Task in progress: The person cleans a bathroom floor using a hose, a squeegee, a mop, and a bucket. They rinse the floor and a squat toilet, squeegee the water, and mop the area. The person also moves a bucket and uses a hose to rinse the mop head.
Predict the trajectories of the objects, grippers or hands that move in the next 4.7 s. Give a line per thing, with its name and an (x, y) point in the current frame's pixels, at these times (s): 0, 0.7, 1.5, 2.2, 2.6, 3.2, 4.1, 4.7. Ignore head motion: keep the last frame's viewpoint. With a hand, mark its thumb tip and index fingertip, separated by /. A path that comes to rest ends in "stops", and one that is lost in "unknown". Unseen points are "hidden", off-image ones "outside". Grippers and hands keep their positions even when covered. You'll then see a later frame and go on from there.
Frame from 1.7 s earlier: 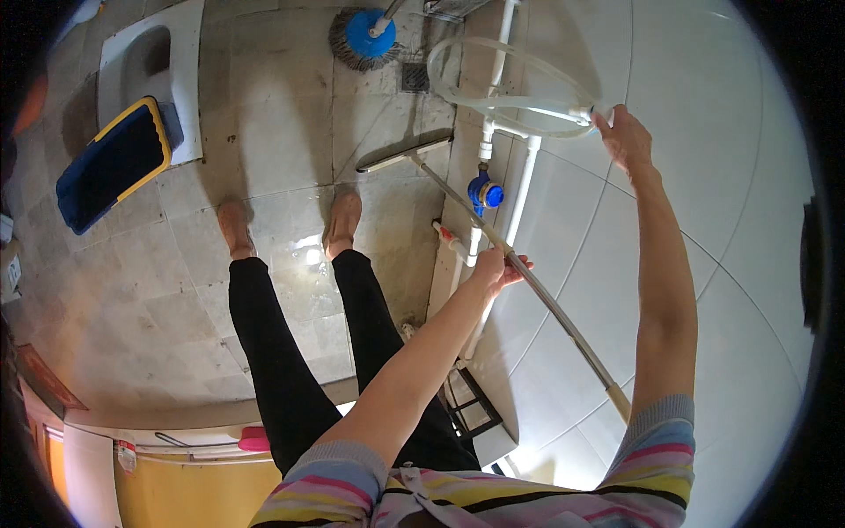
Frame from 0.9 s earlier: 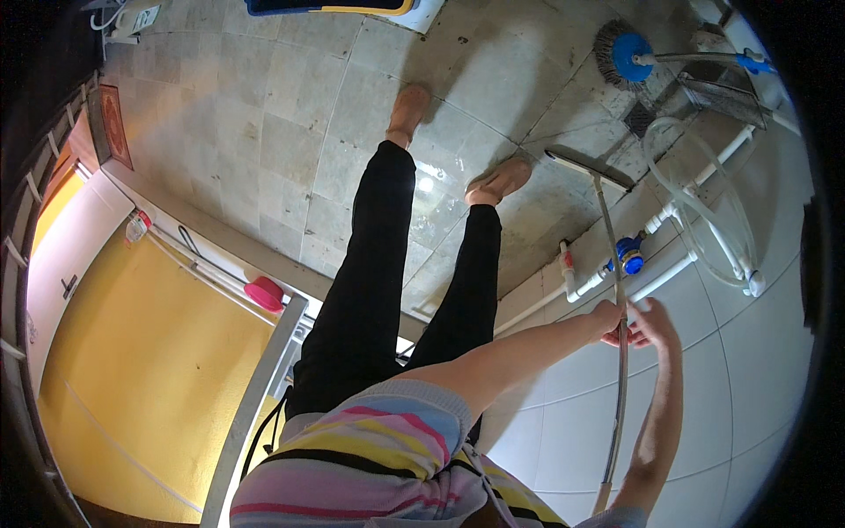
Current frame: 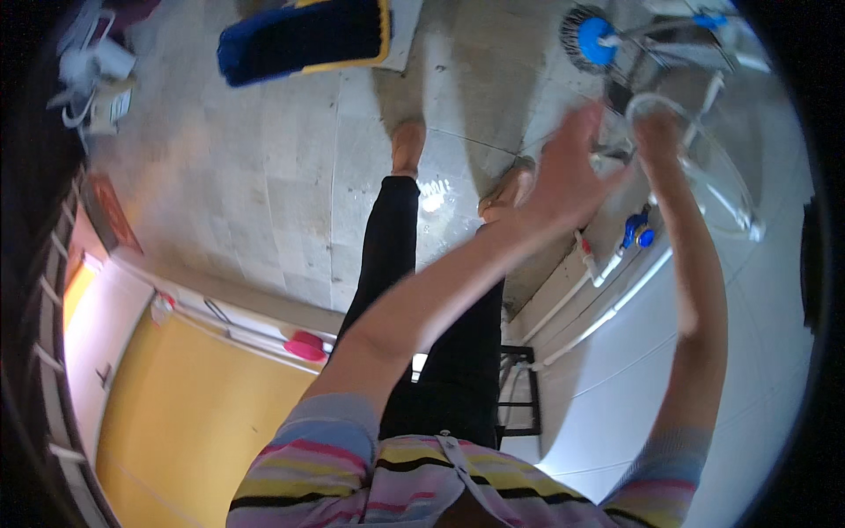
long-handled floor squeegee: (631, 143) (557, 167) (408, 318) (411, 92) (394, 194) (392, 258) (371, 129) (410, 329)
left hand: (632, 175)/(601, 112) (279, 170)/(311, 117) (353, 322)/(377, 320) (22, 220)/(36, 152) (106, 194)/(135, 157) (283, 237)/(316, 232) (86, 217)/(91, 192) (341, 323)/(354, 312)
right hand: (657, 152)/(660, 141) (522, 150)/(500, 134) (398, 285)/(393, 277) (323, 22)/(328, 34) (360, 164)/(345, 161) (374, 202)/(360, 200) (320, 145)/(313, 149) (398, 304)/(394, 292)

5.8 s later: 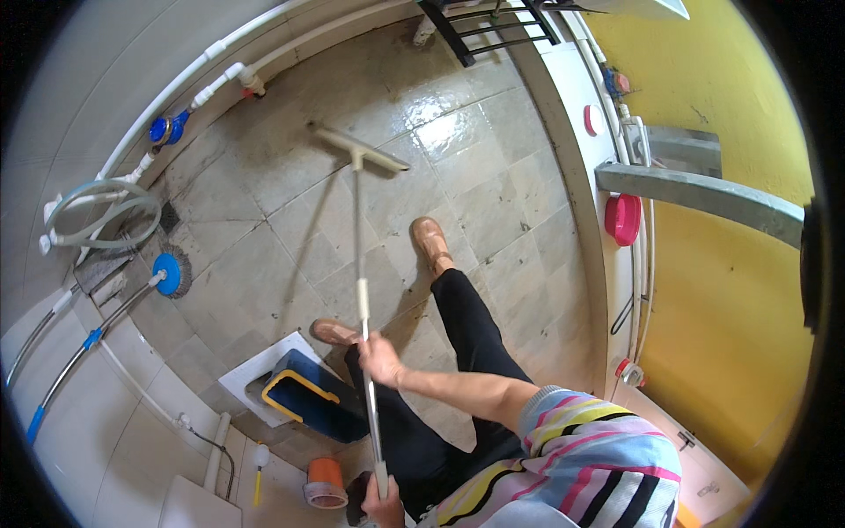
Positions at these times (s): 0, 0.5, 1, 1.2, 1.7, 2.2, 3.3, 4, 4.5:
long-handled floor squeegee: (363, 297) (504, 86) (436, 182) (387, 225) (363, 173) (308, 378) (281, 411) (247, 297) (315, 417)
left hand: (390, 479)/(379, 472) (504, 206)/(488, 191) (443, 366)/(425, 346) (424, 432)/(405, 417) (382, 364)/(364, 350) outside outside (317, 445)/(297, 437) outside
right hand: (360, 338)/(366, 344) (498, 104)/(488, 116) (419, 221)/(427, 231) (382, 263)/(387, 277) (359, 200)/(366, 221) (316, 419)/(329, 422) (294, 430)/(314, 441) (277, 286)/(294, 302) (324, 445)/(343, 447)

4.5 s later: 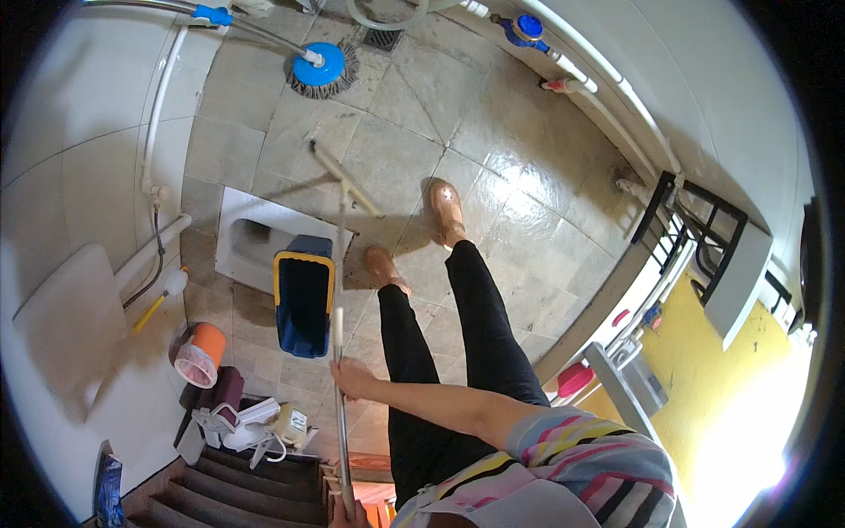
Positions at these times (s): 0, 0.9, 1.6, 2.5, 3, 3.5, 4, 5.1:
long-handled floor squeegee: (338, 327) (355, 324) (339, 300) (343, 305) (345, 300) (342, 295) (341, 218) (321, 180)
blue round spin mop: (211, 16) (211, 16) (211, 16) outside outside outside outside outside
left hand: (359, 505)/(352, 497) (435, 490)/(420, 485) (418, 474)/(408, 470) (410, 473)/(404, 469) (415, 473)/(407, 471) (416, 471)/(415, 477) (404, 458)/(399, 461) (350, 405)/(347, 403)
right hand: (331, 361)/(341, 373) (358, 357)/(372, 363) (228, 46)/(242, 10) outside outside outside (332, 241)/(344, 259) (330, 184)/(338, 209)

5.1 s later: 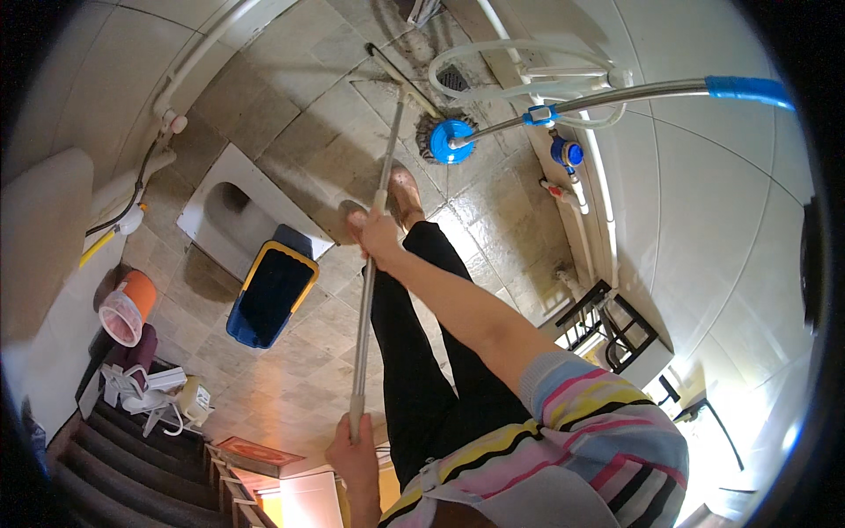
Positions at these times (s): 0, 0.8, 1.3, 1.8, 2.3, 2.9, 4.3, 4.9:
long-handled floor squeegee: (378, 209) (284, 259) (269, 223) (300, 267) (279, 294) (343, 281) (216, 285) (204, 382)
blue round spin mop: (568, 107) (568, 107) (568, 107) (568, 107) (568, 107) (568, 107) (495, 69) (511, 87)
left hand: (364, 419)/(355, 416) (344, 465)/(339, 464) (316, 421)/(310, 420) (344, 462)/(337, 459) (298, 491)/(297, 491) (307, 459)/(293, 453) (200, 509)/(196, 511) (224, 501)/(220, 506)
right hand: (368, 207)/(362, 231) (283, 273)/(290, 288) (276, 237)/(282, 236) (301, 278)/(303, 283) (273, 305)/(283, 316) (344, 279)/(341, 295) (498, 7)/(506, 20) (466, 89)/(475, 96)

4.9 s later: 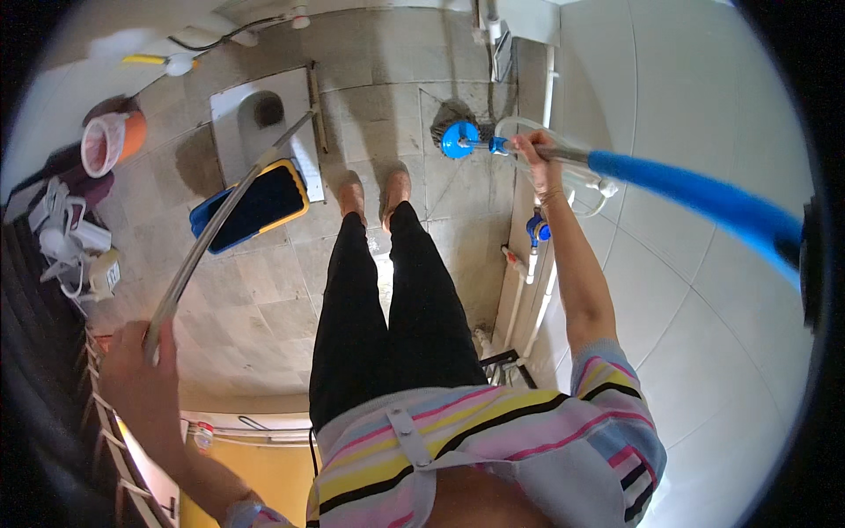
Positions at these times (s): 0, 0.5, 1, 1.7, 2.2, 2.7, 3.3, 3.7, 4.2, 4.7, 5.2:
long-handled floor squeegee: (238, 194) (221, 256) (250, 256) (310, 165) (326, 156) (318, 126) (352, 98) (311, 125) (279, 156) (317, 113) (332, 89)
blue round spin mop: (541, 152) (574, 160) (496, 114) (568, 198) (562, 222) (567, 215) (571, 180) (556, 195) (556, 222) (570, 214) (573, 198)
left hand: (157, 328)/(144, 335) (191, 314)/(179, 326) (212, 319)/(198, 330) (223, 287)/(191, 305) (248, 257)/(216, 272) (218, 216)/(178, 229) (258, 164)/(211, 172) (220, 192)/(176, 204) (190, 238)/(156, 254) (189, 188)/(146, 198) (207, 137)/(155, 141)
right hand: (519, 137)/(520, 145) (615, 149)/(614, 149) (481, 104)/(491, 97) (606, 225)/(614, 220) (602, 261)/(604, 253) (607, 253)/(610, 242) (615, 195)/(616, 189) (594, 221)/(594, 210) (595, 258)/(593, 240) (616, 244)/(612, 230) (621, 220)/(617, 208)

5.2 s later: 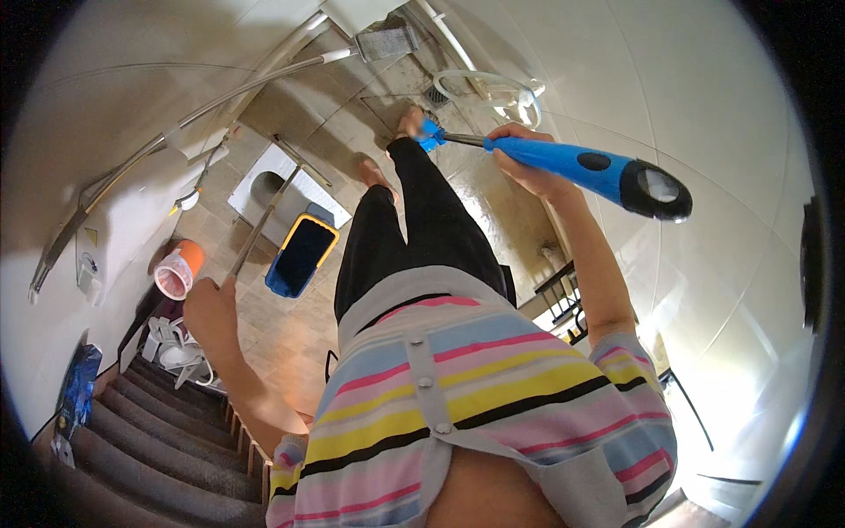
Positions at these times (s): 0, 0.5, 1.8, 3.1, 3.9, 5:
long-handled floor squeegee: (264, 218) (247, 244) (293, 231) (288, 222) (280, 243) (273, 276)
blue round spin mop: (481, 141) (448, 159) (434, 142) (427, 182) (413, 180) (419, 215)
left hand: (231, 281)/(214, 295) (228, 306)/(218, 323) (303, 324)/(300, 341) (293, 288)/(284, 307) (287, 292)/(286, 312) (267, 294)/(263, 303)
right hand: (498, 154)/(494, 144) (468, 170)/(468, 157) (453, 169)/(449, 146) (450, 232)/(436, 214) (439, 223)/(431, 206) (450, 244)/(439, 231)

